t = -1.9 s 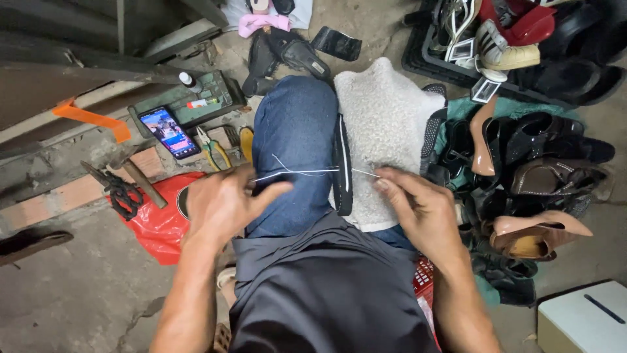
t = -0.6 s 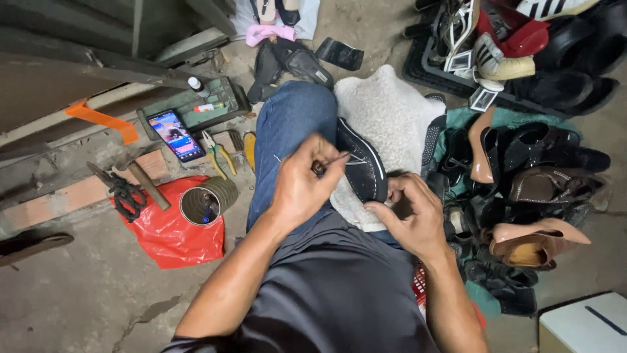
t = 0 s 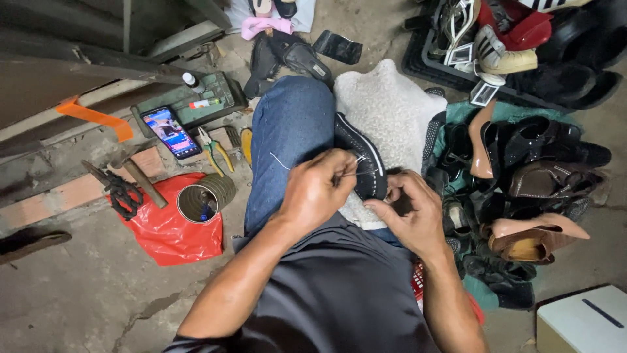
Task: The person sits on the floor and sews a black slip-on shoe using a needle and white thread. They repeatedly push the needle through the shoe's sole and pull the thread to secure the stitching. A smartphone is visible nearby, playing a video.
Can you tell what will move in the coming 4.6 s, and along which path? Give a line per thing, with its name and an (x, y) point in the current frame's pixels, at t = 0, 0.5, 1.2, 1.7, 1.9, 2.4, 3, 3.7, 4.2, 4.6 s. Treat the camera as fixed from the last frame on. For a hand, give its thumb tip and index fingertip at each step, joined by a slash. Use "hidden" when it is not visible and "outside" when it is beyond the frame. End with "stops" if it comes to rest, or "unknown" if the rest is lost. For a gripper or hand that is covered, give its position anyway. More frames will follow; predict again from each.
black slip-on shoe with white stitching: (362, 160) (348, 160) (348, 160) (355, 158) (359, 155) (376, 153) (377, 153) (376, 152) (384, 159) (376, 157)
sewing awl needle: (345, 175) (201, 186) (325, 197) (340, 196) (352, 195) (374, 171) (392, 169) (393, 162) (362, 167) (366, 160)
white thread: (318, 165) (303, 167) (286, 172) (288, 168) (293, 167) (350, 146) stops
left hand: (353, 170)/(355, 168) (211, 193)/(212, 190) (328, 184)/(342, 171) (338, 183)/(356, 167) (348, 182)/(364, 167) (357, 186)/(371, 168) (368, 187)/(389, 175) (370, 180)/(395, 169) (355, 186)/(377, 172) (357, 171)/(381, 163)
right hand: (365, 201)/(384, 187) (443, 165)/(464, 162) (447, 188)/(431, 221) (348, 207)/(377, 208) (359, 193)/(380, 198) (408, 177)/(407, 186) (408, 177)/(404, 170) (403, 176)/(400, 172) (379, 182)/(394, 185) (369, 184)/(386, 188)

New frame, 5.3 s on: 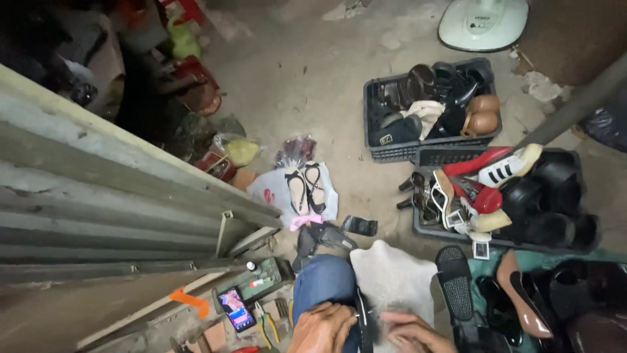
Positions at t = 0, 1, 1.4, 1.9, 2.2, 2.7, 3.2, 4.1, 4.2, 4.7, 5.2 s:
black slip-on shoe with white stitching: (364, 322) (364, 322) (364, 322) (364, 322) (364, 322) (364, 322) (364, 322) (379, 307) stops
sewing awl needle: hidden hidden hidden (360, 312) (354, 314) (314, 323) (349, 316) (361, 324) (349, 336) (307, 322) (360, 339)
white thread: hidden hidden hidden (374, 310) (368, 312) (340, 310) (358, 302) (367, 304) (361, 307) (342, 301) (337, 308)
left hand: (351, 322)/(350, 320) (352, 324)/(345, 321) (348, 323)/(354, 316) (362, 315)/(356, 325) (359, 319)/(353, 321) (326, 331)/(309, 334) (355, 317)/(360, 305) (371, 329)/(374, 321) (356, 347)/(364, 338) (319, 315)/(317, 297) (363, 328)/(371, 316)
right hand: (397, 341)/(392, 342) (383, 336)/(376, 310) (378, 335)/(365, 303) (387, 316)/(371, 291) (397, 324)/(384, 300) (391, 333)/outside (368, 349)/(385, 301) (377, 326)/(399, 334) (377, 325)/(402, 334) (370, 328)/(397, 336) (441, 308)/(445, 311)

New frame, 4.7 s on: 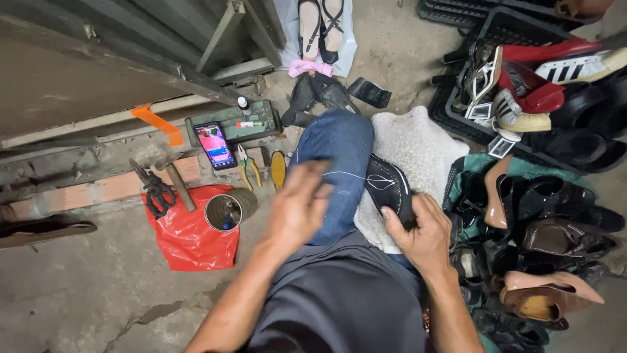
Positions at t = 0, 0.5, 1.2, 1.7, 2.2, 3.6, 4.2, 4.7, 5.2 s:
black slip-on shoe with white stitching: (389, 190) (388, 188) (388, 188) (391, 186) (393, 181) (416, 187) stops
sewing awl needle: (315, 191) (369, 215) (376, 216) (385, 216) (400, 212) hidden hidden hidden hidden
white thread: (353, 176) (334, 184) (338, 185) (337, 184) (335, 181) (385, 170) stops
left hand: (331, 186)/(331, 168) (374, 206)/(385, 196) (381, 206)/(393, 196) (383, 204)/(399, 196) (392, 200)/(405, 192) (218, 158)/(198, 131) (209, 151)/(204, 135) (203, 146)/(202, 134) (217, 164)/(214, 158)
right hand: (381, 206)/(405, 217) (445, 199)/(447, 203) (409, 201)/(410, 200) (391, 227)/(412, 190) (403, 204)/(419, 219) (459, 209)/(458, 220) (464, 207)/(460, 219) (463, 206)/(462, 220) (459, 201)/(458, 215)

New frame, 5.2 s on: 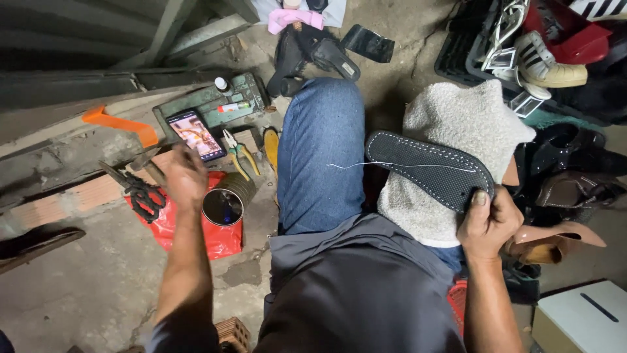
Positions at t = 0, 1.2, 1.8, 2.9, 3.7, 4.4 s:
sewing awl needle: hidden (354, 143) (363, 147) (361, 137) (454, 188) (447, 193)
left hand: (193, 153)/(187, 147) (349, 160)/(354, 138) (353, 158)/(362, 141) (351, 160)/(360, 142) (432, 199)/(458, 195) (420, 202)/(446, 195)
right hand: (481, 192)/(477, 205) (475, 192)/(469, 205) (476, 190)/(470, 205) (466, 191)/(464, 207) (451, 192)/(462, 206) (442, 200)/(455, 196)

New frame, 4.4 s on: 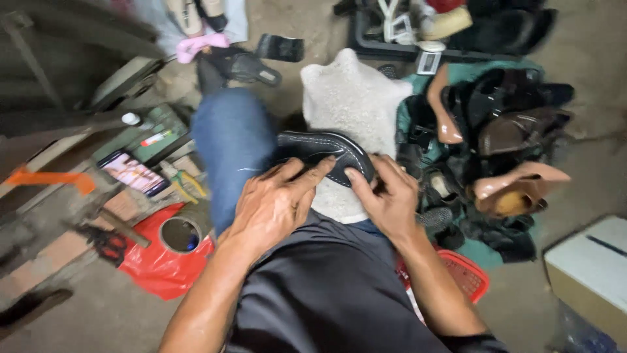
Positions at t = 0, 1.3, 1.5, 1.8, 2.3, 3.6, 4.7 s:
black slip-on shoe with white stitching: (326, 155) (299, 175) (299, 175) (299, 175) (299, 175) (314, 170) (321, 157)
sewing awl needle: (331, 162) (284, 176) (286, 176) (287, 175) (262, 189) (289, 195) (259, 188)
white thread: (257, 170) (298, 189) (308, 191) (298, 177) (262, 192) (291, 187) (281, 161)
left hand: (308, 176)/(333, 164) (277, 185)/(291, 170) (283, 182)/(293, 168) (284, 184)/(292, 175) (286, 200)/(257, 195) (296, 192)/(286, 215) (272, 188)/(264, 160)
right hand: (347, 170)/(358, 163) (333, 190)/(329, 185) (357, 190)/(352, 184) (321, 175)/(314, 166) (325, 187)/(316, 156) (317, 207)/(345, 193) (340, 182)/(360, 185)

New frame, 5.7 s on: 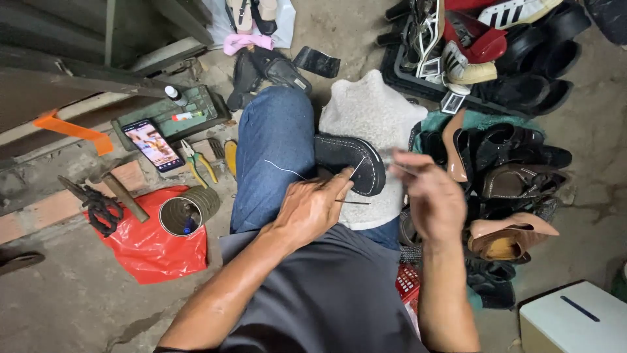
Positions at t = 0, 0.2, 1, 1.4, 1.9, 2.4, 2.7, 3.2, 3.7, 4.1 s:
black slip-on shoe with white stitching: (350, 162) (350, 162) (362, 152) (362, 153) (362, 153) (363, 151) (361, 158) (330, 175) stops
sewing awl needle: (348, 202) (352, 205) (363, 169) (375, 165) (370, 157) (360, 156) hidden hidden hidden hidden
white thread: (302, 176) (301, 177) (331, 153) (331, 153) (331, 153) hidden hidden hidden hidden hidden
left hand: (345, 186)/(353, 173) (345, 188)/(353, 177) (351, 179)/(365, 166) (352, 178)/(374, 165) (350, 173)/(372, 163) (347, 169)/(364, 163) (346, 167)/(352, 165) (305, 168)/(304, 166) (309, 177)/(313, 169) (306, 176)/(313, 170)
right hand: (418, 178)/(410, 197) (389, 190)/(393, 162) (382, 172)/(386, 175) (381, 170)/(385, 176) (378, 173)/(385, 179) (369, 176)/(379, 179) (353, 176)/(364, 176) (353, 160)/(360, 132) (346, 181)/(339, 168) (339, 178)/(337, 155)

